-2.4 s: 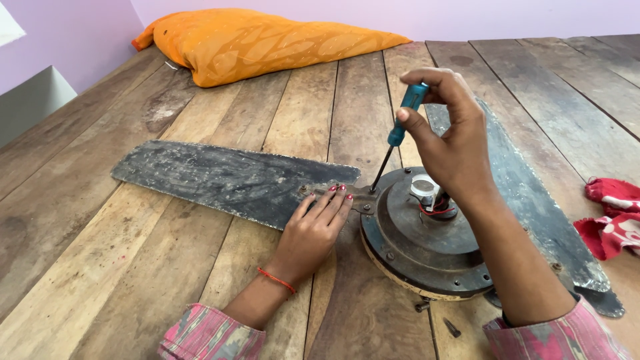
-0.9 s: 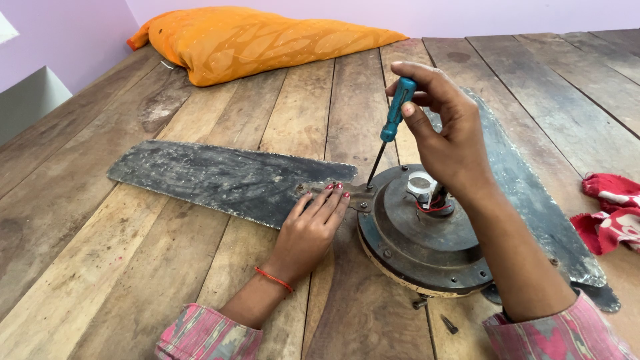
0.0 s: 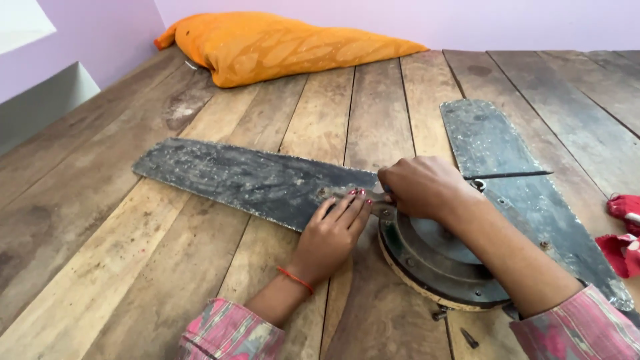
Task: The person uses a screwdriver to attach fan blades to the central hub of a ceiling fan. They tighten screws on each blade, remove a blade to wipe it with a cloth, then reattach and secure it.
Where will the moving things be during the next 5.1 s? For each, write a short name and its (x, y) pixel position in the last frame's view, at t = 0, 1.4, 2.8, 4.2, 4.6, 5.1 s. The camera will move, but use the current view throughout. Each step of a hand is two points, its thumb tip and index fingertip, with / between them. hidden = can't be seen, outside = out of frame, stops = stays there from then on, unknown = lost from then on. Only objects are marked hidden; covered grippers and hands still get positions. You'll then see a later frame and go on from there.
teal-handled screwdriver: (470, 178) (453, 178) (455, 170) (472, 307) (490, 305) (507, 292)
right hand: (397, 195)/(396, 190) (385, 185)/(384, 177) (396, 197)/(398, 195) outside/(417, 345) (438, 342)/(440, 335) (444, 341)/(434, 320)

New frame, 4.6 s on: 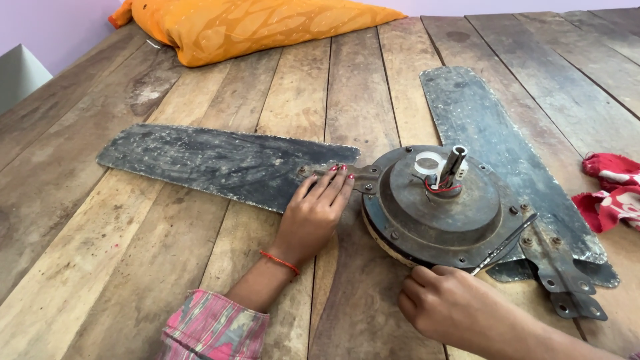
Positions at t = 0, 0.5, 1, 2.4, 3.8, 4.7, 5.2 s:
teal-handled screwdriver: (475, 271) (491, 256) (423, 280) (422, 129) (385, 120) (392, 124) (393, 124)
right hand: (426, 310)/(428, 303) (432, 308)/(421, 290) (369, 245)/(365, 243) (439, 64)/(435, 79) (373, 108)/(401, 51) (388, 101)/(417, 63) (397, 91)/(416, 68)

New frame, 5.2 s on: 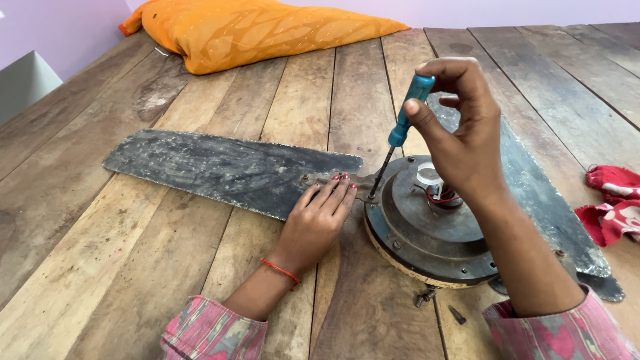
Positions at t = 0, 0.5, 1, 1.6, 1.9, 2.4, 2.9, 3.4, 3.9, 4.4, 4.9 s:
right hand: (404, 101)/(423, 79) (403, 104)/(420, 81) (406, 102)/(420, 76) (407, 100)/(417, 80) (404, 98)/(425, 87) (401, 103)/(409, 85) (412, 96)/(415, 76) (415, 101)/(417, 81) (420, 97)/(420, 69) (405, 102)/(411, 76) (400, 101)/(406, 71)

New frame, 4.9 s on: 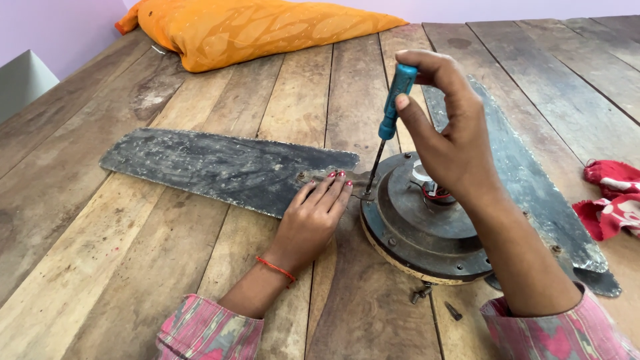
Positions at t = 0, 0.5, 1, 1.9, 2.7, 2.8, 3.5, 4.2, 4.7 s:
teal-handled screwdriver: (387, 128) (390, 127) (389, 128) (391, 129) (440, 188) (445, 195) (443, 189) (446, 172) (444, 178)
right hand: (396, 98)/(401, 67) (397, 106)/(404, 69) (389, 105)/(404, 68) (387, 108)/(405, 72) (349, 173)/(343, 166) (356, 183)/(356, 178) (368, 186)/(370, 188) (370, 185)/(363, 183) (361, 187)/(367, 176)

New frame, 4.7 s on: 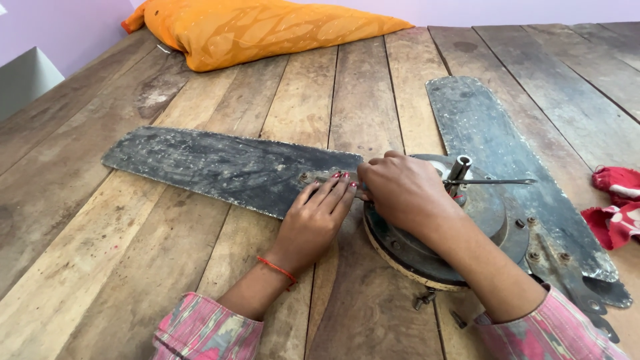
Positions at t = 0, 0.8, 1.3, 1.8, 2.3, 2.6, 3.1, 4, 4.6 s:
teal-handled screwdriver: (450, 182) (458, 226) (468, 268) (471, 275) (475, 276) (479, 260) (505, 133) (568, 115) outside
dark worn fan blade with bracket: (237, 171) (236, 171) (238, 168) (239, 170) (245, 174) (259, 158) (291, 102) (441, 89) (556, 141)
left hand: (340, 209)/(351, 185) (330, 210)/(348, 185) (330, 208)/(348, 182) (329, 216)/(351, 186) (309, 204)/(326, 182) (311, 204)/(333, 190) (351, 195)/(378, 185) (472, 152)/(486, 143) (502, 176)/(505, 146)
right hand: (364, 190)/(371, 179) (390, 254)/(376, 257) (402, 304)/(388, 289) (401, 299)/(387, 284) (397, 294)/(380, 280) (389, 270)/(366, 254) (459, 132)/(483, 128) (555, 107)/(518, 114) (636, 179)/(624, 168)

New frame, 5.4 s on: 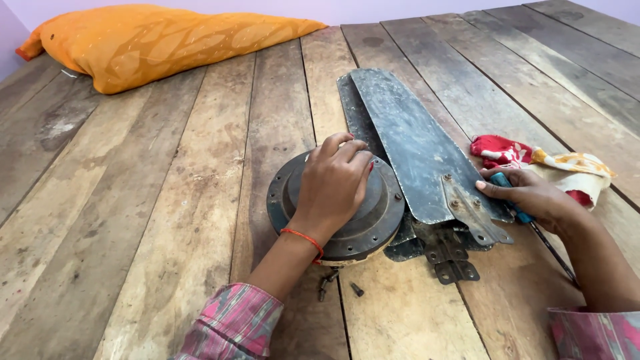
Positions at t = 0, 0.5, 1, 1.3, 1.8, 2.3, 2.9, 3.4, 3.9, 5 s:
teal-handled screwdriver: (523, 215) (530, 220) (535, 167) (481, 189) (490, 166) (355, 249) (312, 265) (320, 187) (320, 183) (333, 183)
red and white patterned cloth: (545, 165) (545, 165) (545, 165) (545, 165) (545, 165) (545, 165) (548, 162) (420, 145) (385, 126) (415, 133)
left hand: (366, 167)/(369, 156) (364, 171)/(370, 156) (375, 179)/(376, 159) (339, 199)/(292, 130) (316, 236)/(290, 181) (371, 276)/(389, 246) (345, 268)/(344, 265) (351, 189)/(353, 178) (345, 182)/(349, 172) (355, 182)/(363, 169)
right hand: (478, 188)/(478, 179) (483, 193)/(485, 182) (505, 159)/(517, 150) (469, 189)/(468, 177) (460, 192)/(443, 192) (380, 314)/(370, 315) (509, 201)/(503, 177) (450, 176)/(436, 151) (400, 149)/(381, 138) (433, 171)/(414, 161)

